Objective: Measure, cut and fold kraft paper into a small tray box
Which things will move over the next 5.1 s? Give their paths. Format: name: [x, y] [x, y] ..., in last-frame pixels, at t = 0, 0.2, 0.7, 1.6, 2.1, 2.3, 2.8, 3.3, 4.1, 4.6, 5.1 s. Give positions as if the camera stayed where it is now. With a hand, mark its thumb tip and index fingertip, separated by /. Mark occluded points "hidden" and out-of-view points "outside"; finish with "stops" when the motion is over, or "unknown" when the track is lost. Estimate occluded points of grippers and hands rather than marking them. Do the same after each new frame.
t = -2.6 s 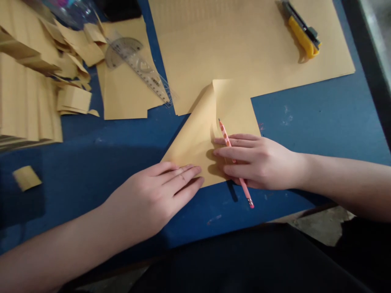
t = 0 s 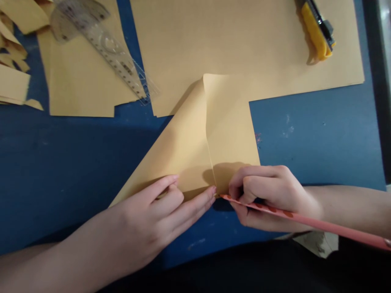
kraft paper sheet: [199, 144] [199, 144] [199, 144] [200, 143] [200, 143] [199, 143] [200, 143] [199, 143] [197, 146] [163, 168] [179, 153]
pink pencil: [305, 221] [305, 220] [303, 220] [302, 216] [300, 217] [299, 214] [301, 216] [300, 213] [315, 188] [335, 203] [293, 59]
right hand: [237, 195]/[250, 208] [237, 195]/[249, 209] [238, 195]/[249, 209] [238, 194]/[251, 208] [239, 195]/[251, 210] [238, 192]/[250, 203] [240, 194]/[250, 210] [237, 191]/[249, 204] [245, 183]/[261, 190] [260, 166]/[268, 170] [292, 88]/[303, 68]

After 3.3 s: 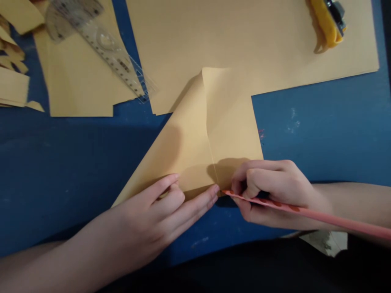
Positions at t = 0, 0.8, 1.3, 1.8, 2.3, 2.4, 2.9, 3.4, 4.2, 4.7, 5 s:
kraft paper sheet: [200, 141] [197, 144] [162, 167] [180, 151] [170, 147] [141, 127] hidden hidden hidden hidden hidden
pink pencil: [308, 213] [326, 187] [348, 203] [299, 47] [303, 60] [324, 61] hidden hidden hidden hidden hidden
right hand: [241, 190]/[253, 203] [248, 182]/[265, 189] [264, 164]/[273, 168] [298, 79]/[310, 57] [323, 63]/[341, 32] [342, 46]/[363, 5] unknown

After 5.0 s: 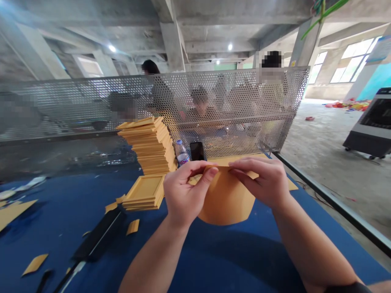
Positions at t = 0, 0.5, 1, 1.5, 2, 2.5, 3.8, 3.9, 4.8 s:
kraft paper sheet: [226, 195] [231, 198] [237, 200] [239, 197] [240, 197] [241, 197] [242, 197] [242, 197] [241, 192]

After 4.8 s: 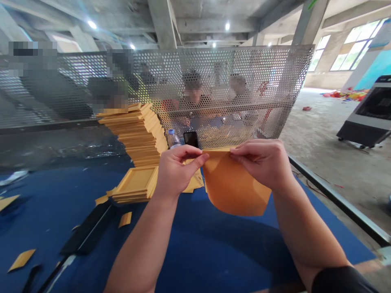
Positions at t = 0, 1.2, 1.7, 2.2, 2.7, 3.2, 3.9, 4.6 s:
kraft paper sheet: [236, 184] [239, 181] [241, 182] [242, 181] [241, 181] [241, 181] [241, 180] [240, 174]
left hand: [209, 155]/[204, 155] [214, 157]/[211, 158] [216, 159]/[216, 161] [213, 158]/[211, 156] [212, 156]/[210, 155] [211, 150]/[211, 153] [222, 155]/[220, 155] [222, 155]/[221, 160]
right hand: [235, 151]/[230, 156] [242, 148]/[236, 153] [242, 146]/[239, 149] [242, 148]/[237, 152] [241, 148]/[235, 155] [240, 148]/[236, 150] [242, 143]/[240, 144] [246, 139]/[246, 139]

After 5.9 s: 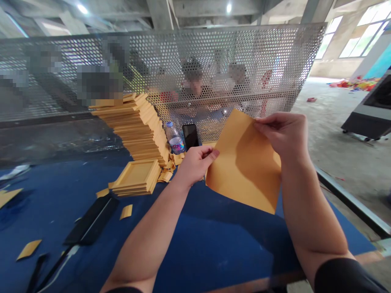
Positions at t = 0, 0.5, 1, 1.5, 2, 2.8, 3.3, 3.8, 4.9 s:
kraft paper sheet: [246, 163] [247, 156] [250, 153] [253, 151] [256, 153] [246, 188] [239, 225] stops
pink pencil: hidden hidden hidden hidden hidden hidden [251, 167] [251, 167] [202, 203]
left hand: [221, 150]/[220, 150] [221, 152]/[219, 154] [220, 150]/[216, 154] [221, 152]/[217, 151] [221, 155]/[215, 162] [211, 193]/[219, 167] [202, 216]/[207, 204] [206, 220]/[206, 202] [203, 226]/[207, 224]
right hand: [253, 124]/[255, 122] [258, 122]/[260, 119] [264, 118]/[270, 115] [271, 116]/[275, 113] [270, 119]/[274, 115] [239, 150]/[242, 149] [218, 187]/[217, 182] [220, 186]/[221, 182] [211, 203]/[213, 208]

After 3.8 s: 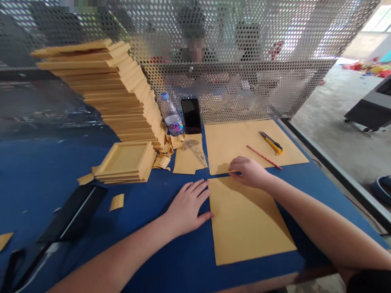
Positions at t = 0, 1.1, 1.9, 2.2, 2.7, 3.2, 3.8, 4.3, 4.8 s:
pink pencil: [264, 157] [209, 198] [205, 203] [204, 185] [207, 173] [247, 146] stops
left hand: [211, 213]/[211, 193] [210, 222]/[213, 219] [216, 237]/[216, 229] [216, 238]/[217, 229] [217, 226]/[213, 221] [208, 206]/[209, 191] stops
right hand: [227, 176]/[228, 172] [218, 195]/[219, 201] [214, 202]/[211, 209] [209, 183]/[210, 187] [213, 170]/[211, 173] [255, 137]/[256, 132] [203, 156]/[203, 150] [188, 145]/[189, 139] [185, 145]/[187, 139]

